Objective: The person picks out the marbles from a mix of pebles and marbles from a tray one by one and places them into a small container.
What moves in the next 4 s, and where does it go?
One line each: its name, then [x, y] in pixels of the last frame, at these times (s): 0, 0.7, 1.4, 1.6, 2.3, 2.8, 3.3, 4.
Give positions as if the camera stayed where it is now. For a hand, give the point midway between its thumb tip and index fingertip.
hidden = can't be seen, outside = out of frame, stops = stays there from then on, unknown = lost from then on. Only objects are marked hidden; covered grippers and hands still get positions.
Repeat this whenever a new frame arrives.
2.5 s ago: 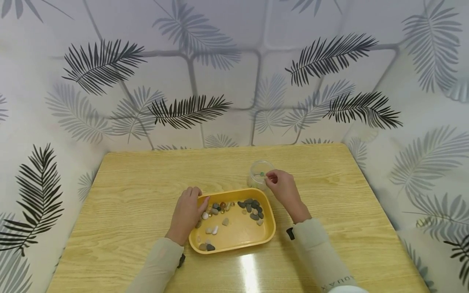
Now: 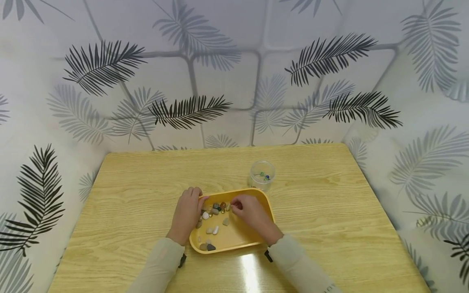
small amber glass marble: [223, 212] [223, 212] [222, 212] [222, 212] hidden hidden [224, 205] [243, 191]
right hand: [232, 202] [225, 204] [225, 206] [225, 207] [224, 209] [225, 209] [227, 202] [245, 189]

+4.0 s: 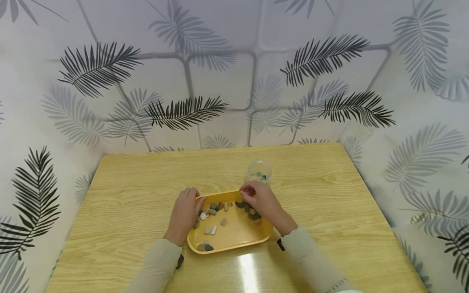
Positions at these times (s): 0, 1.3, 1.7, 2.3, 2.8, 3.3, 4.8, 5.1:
small amber glass marble: [240, 190] [261, 176] [254, 174] stops
right hand: [242, 189] [261, 176] [261, 175] [260, 176] [253, 183] [237, 193] [213, 209] [211, 210]

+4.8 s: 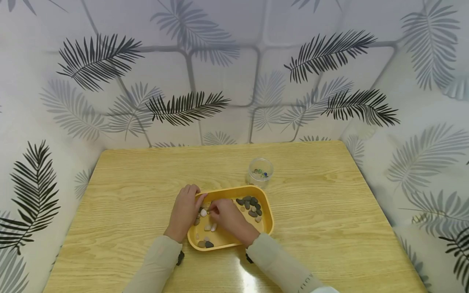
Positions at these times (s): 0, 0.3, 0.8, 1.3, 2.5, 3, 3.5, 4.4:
small clear glass marble: [208, 212] [208, 212] [208, 213] hidden [216, 207] [240, 188] [261, 175] [263, 172]
right hand: [213, 206] [212, 207] [213, 209] [212, 211] [219, 203] [241, 187] [260, 175] [261, 172]

